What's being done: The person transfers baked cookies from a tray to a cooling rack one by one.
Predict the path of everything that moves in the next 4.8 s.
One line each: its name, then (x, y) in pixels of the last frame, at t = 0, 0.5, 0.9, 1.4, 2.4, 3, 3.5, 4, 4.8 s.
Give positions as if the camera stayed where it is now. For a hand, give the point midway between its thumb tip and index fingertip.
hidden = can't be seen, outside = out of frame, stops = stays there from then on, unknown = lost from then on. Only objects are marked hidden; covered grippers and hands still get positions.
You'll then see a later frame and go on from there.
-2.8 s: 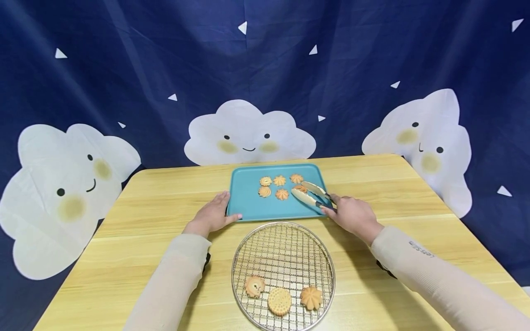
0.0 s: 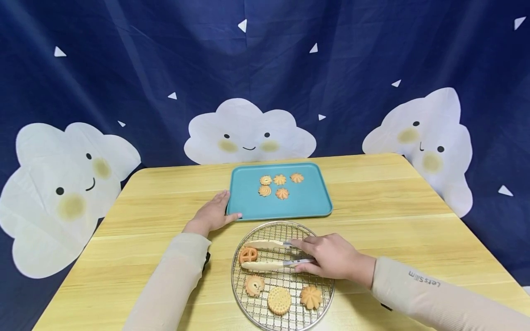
metal tongs with cream tips: (277, 255) (279, 256) (280, 249) (287, 233) (299, 204) (298, 202) (299, 202) (299, 201) (304, 201)
right hand: (291, 256) (292, 256) (293, 248) (299, 234) (310, 209) (309, 207) (309, 206) (310, 205) (315, 208)

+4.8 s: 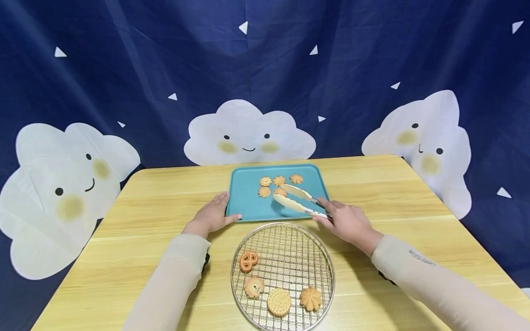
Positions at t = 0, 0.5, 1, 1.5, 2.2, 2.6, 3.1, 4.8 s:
metal tongs with cream tips: (304, 202) (304, 220) (304, 240) (304, 255) (306, 258) (305, 247) (301, 234) (286, 201)
browned flower-shaped cookie: (281, 193) (274, 216) (272, 243) (273, 262) (275, 269) stops
right hand: (315, 210) (318, 226) (317, 242) (317, 253) (318, 255) (318, 244) (313, 234) (295, 203)

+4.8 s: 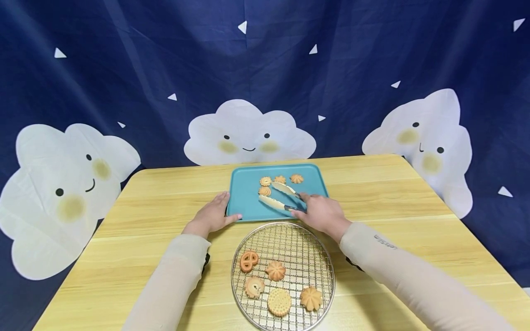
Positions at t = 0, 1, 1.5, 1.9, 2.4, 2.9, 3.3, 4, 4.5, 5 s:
metal tongs with cream tips: (286, 200) (281, 197) (281, 196) (286, 195) (295, 202) (303, 210) (313, 222) (329, 239) (332, 251) (332, 256)
round ridged swirl cookie: (265, 191) (265, 191) (265, 191) (267, 188) (272, 194) (276, 206) (283, 221) (296, 245) (302, 261) (304, 268)
right hand: (295, 203) (288, 202) (288, 202) (295, 201) (306, 207) (317, 216) (328, 225) (343, 238) (348, 247) (348, 252)

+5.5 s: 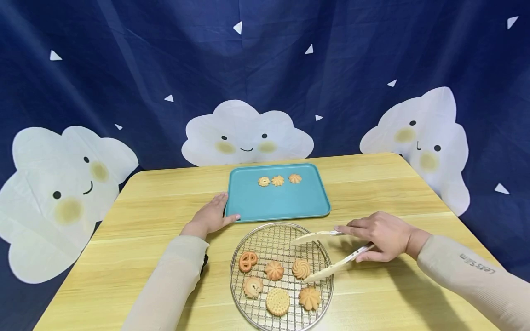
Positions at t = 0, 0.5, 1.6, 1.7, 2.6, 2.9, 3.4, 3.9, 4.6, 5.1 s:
metal tongs with cream tips: (333, 250) (327, 239) (311, 193) (311, 190) (310, 188) (309, 188) (307, 187) (308, 187) (309, 186) (303, 197)
golden flower-shaped cookie: (295, 178) (295, 178) (295, 178) (295, 178) (295, 178) (295, 178) (295, 178) (296, 178) (290, 173) (279, 184)
right hand: (345, 246) (340, 237) (322, 197) (322, 194) (319, 191) (317, 192) (315, 190) (316, 191) (319, 191) (317, 203)

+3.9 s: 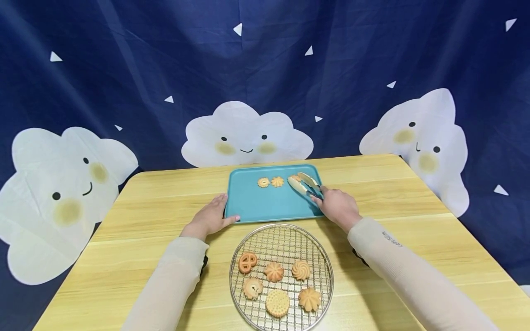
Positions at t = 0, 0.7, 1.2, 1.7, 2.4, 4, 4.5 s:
metal tongs with cream tips: (307, 188) (308, 187) (303, 198) (299, 217) (295, 233) (295, 226) (294, 211)
golden flower-shaped cookie: (296, 179) (290, 175) (279, 185) (270, 211) (263, 236) (264, 245) (264, 245)
right hand: (315, 192) (319, 192) (316, 204) (313, 220) (307, 234) (305, 227) (304, 214)

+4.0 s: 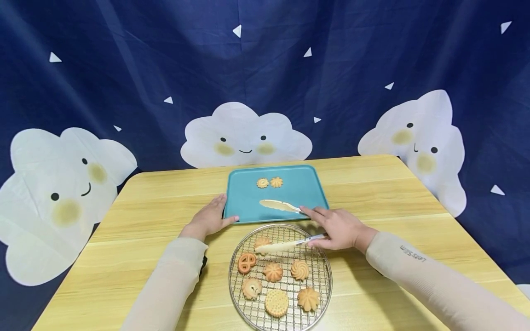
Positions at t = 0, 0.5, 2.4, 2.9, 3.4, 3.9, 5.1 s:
metal tongs with cream tips: (294, 226) (293, 212) (289, 188) (289, 188) (292, 186) (297, 192) (309, 224)
pale star-shaped cookie: (277, 182) (277, 182) (277, 182) (278, 181) (279, 176) (276, 181) (278, 223)
right hand: (304, 227) (303, 214) (297, 193) (297, 192) (300, 192) (307, 198) (323, 226)

